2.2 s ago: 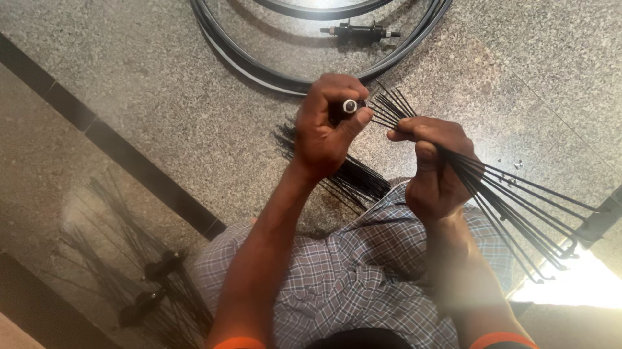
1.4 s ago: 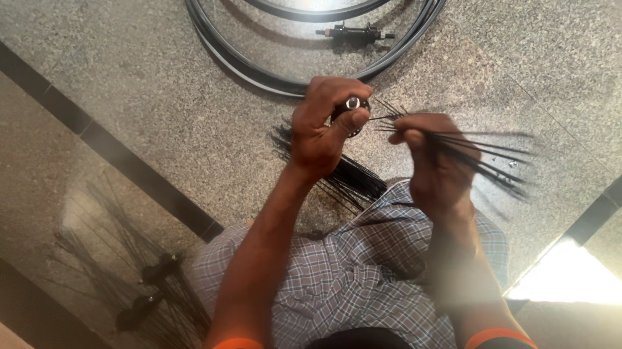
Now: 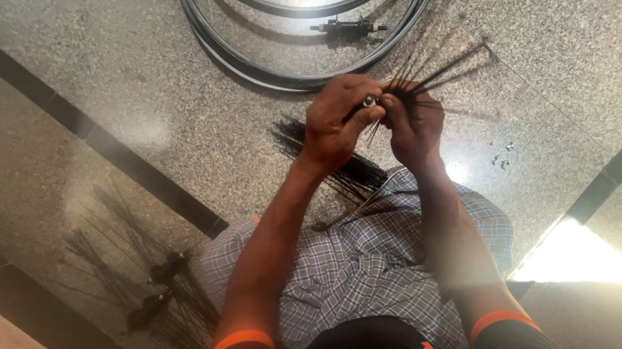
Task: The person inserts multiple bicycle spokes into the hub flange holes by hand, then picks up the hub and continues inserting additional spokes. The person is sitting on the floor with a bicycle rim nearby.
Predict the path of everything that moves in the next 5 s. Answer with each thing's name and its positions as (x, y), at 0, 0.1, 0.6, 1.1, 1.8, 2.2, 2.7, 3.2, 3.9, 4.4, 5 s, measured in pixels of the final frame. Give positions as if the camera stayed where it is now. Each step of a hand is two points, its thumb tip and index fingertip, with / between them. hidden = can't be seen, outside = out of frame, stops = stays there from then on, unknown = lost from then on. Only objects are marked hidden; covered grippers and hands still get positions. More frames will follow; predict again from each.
black bicycle hub: (367, 104) (362, 98) (351, 92) (354, 96) (347, 105) (354, 108) (356, 109) (347, 98) (355, 97) (359, 99) (360, 94)
bunch of black spokes: (416, 89) (408, 93) (473, 132) (484, 154) (492, 159) (482, 173) (476, 169) (440, 114) (494, 155) (477, 167) (473, 138)
left hand: (381, 110)/(382, 93) (374, 100)/(374, 87) (366, 97)/(363, 81) (367, 103)/(369, 87) (361, 111)/(364, 98) (369, 115)/(369, 99) (371, 118)/(373, 98) (356, 102)/(363, 84) (369, 102)/(371, 87) (372, 108)/(373, 86) (369, 103)/(374, 83)
right hand: (386, 93)/(379, 92) (381, 98)/(377, 97) (443, 117)/(429, 106) (454, 144)/(442, 122) (455, 139)/(441, 130) (428, 151)/(420, 135) (425, 144)/(417, 131) (414, 114)/(405, 112) (448, 141)/(438, 126) (429, 146)/(420, 132) (414, 120)/(407, 121)

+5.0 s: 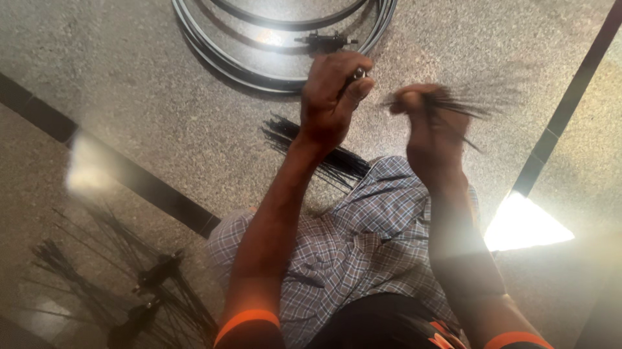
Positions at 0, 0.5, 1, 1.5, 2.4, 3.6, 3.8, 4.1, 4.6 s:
bunch of black spokes: (447, 103) (453, 109) (453, 106) (409, 100) (451, 98) (452, 92) (449, 92) (447, 87) (455, 82)
right hand: (402, 93)/(395, 97) (416, 98)/(408, 93) (414, 99)/(404, 94) (396, 95)/(391, 100) (406, 89)/(396, 90) (411, 86)/(401, 84) (408, 88)/(399, 88) (404, 84)/(396, 83) (425, 86)/(415, 81)

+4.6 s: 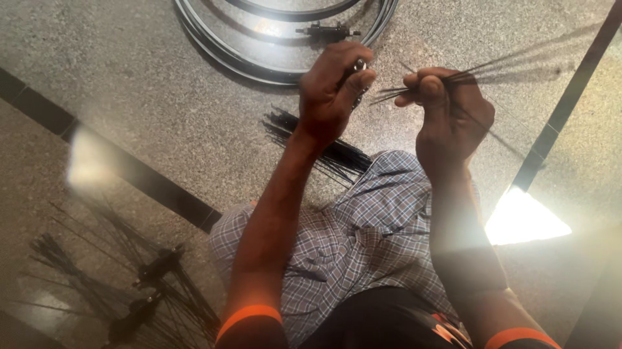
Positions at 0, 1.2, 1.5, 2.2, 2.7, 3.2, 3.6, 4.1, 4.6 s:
black bicycle hub: (359, 67) (359, 69) (364, 71) (351, 70) (360, 79) (364, 84) (369, 88) (367, 79) (377, 79)
bunch of black spokes: (463, 78) (458, 94) (455, 91) (461, 101) (464, 116) (473, 119) (467, 120) (438, 94) (388, 113)
left hand: (370, 69)/(370, 58) (369, 75)/(369, 63) (377, 79)/(375, 62) (364, 72)/(362, 63) (371, 83)/(370, 69) (374, 87)/(375, 77) (378, 92)/(379, 82) (381, 83)/(379, 72) (379, 77)/(380, 67)
right hand: (432, 81)/(421, 76) (430, 90)/(415, 85) (430, 85)/(414, 86) (436, 95)/(421, 90) (440, 108)/(423, 102) (451, 109)/(436, 102) (444, 111)/(424, 106) (426, 100)/(423, 99) (372, 122)/(367, 109)

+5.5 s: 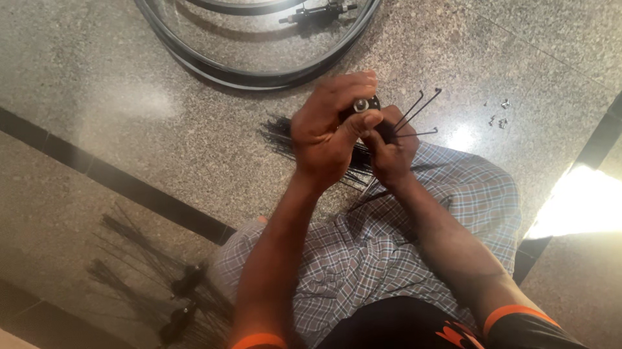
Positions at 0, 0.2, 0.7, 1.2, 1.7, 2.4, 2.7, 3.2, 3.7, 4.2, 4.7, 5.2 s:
black bicycle hub: (362, 107) (362, 106) (345, 98) (343, 93) (332, 87) (326, 88) (326, 90) (320, 96) (322, 100) stops
bunch of black spokes: (400, 124) (400, 125) (404, 116) (400, 112) (439, 79) (448, 138) (431, 138) (475, 128) (474, 131) (433, 35) (424, 21) (414, 64)
left hand: (375, 116)/(370, 97) (372, 114)/(371, 92) (351, 100)/(350, 81) (351, 93)/(348, 76) (341, 89)/(336, 71) (340, 88)/(332, 73) (338, 91)/(334, 79) (329, 94)/(328, 88) (335, 99)/(332, 90) (334, 106)/(335, 97) (332, 104)/(335, 95) (334, 104)/(336, 92)
right hand: (361, 122)/(364, 114) (364, 122)/(365, 111) (388, 110)/(380, 107) (395, 100)/(387, 94) (420, 89)/(410, 88) (419, 132)/(405, 114) (382, 118)/(378, 113) (448, 139)/(426, 121) (444, 143)/(421, 120) (403, 55)/(401, 56) (412, 29)/(409, 38) (398, 64)/(381, 68)

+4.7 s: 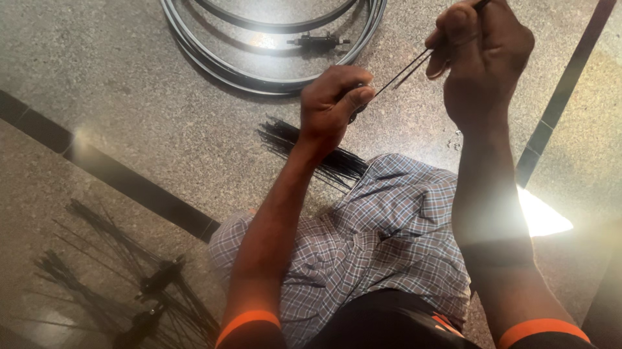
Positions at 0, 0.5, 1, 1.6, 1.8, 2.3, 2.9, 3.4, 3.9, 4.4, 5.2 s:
black bicycle hub: (359, 91) (361, 89) (361, 89) (363, 89) (364, 89) (354, 91) (354, 92) (353, 91) (324, 92) (315, 81) (327, 76)
bunch of black spokes: (462, 19) (454, 43) (482, 43) (477, 39) (457, 40) (402, 80) (424, 35) (378, 47) hidden hidden hidden
small bunch of black spokes: hidden hidden hidden hidden hidden hidden hidden hidden hidden (335, 147) (391, 123)
left hand: (369, 88)/(369, 84) (372, 88)/(370, 82) (371, 87)/(370, 83) (376, 88)/(371, 85) (376, 87)/(374, 83) (371, 84)/(366, 79) (370, 88)/(365, 85) (366, 82)/(363, 80) (303, 58)/(318, 64) (322, 83)/(313, 65) (339, 72)/(335, 64)
right hand: (462, 17)/(443, 36) (450, 38)/(425, 51) (479, 47)/(447, 54) (475, 41)/(446, 53) (443, 30)/(426, 45) (383, 69)/(388, 69) (440, 18)/(424, 19) (391, 58)/(392, 51) (321, 145)/(324, 129) (328, 135)/(330, 134) (380, 120)/(376, 119)

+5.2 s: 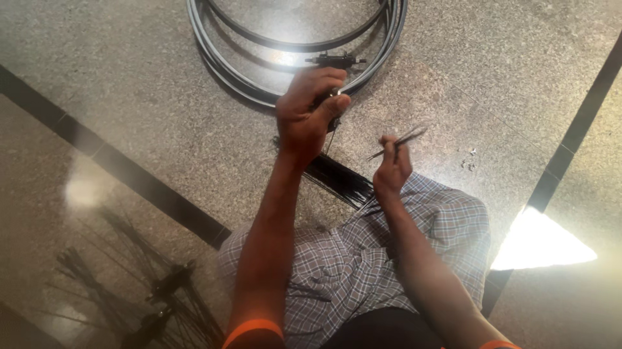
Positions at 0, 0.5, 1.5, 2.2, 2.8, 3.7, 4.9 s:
black bicycle hub: (333, 100) (342, 101) (347, 105) (349, 107) (348, 109) (351, 113) (353, 117)
small bunch of black spokes: (398, 142) (473, 127) (414, 79) (415, 63) (442, 53) (427, 43) (454, 58)
left hand: (346, 96)/(342, 88) (354, 102)/(348, 91) (359, 101)/(359, 95) (359, 103)/(358, 98) (358, 103)/(358, 98) (360, 105)/(363, 99) (360, 102)/(364, 97)
right hand: (388, 140)/(384, 138) (437, 117)/(425, 112) (387, 70)/(389, 86) (393, 63)/(397, 82) (416, 62)/(402, 66) (419, 38)/(405, 54) (441, 59)/(421, 70)

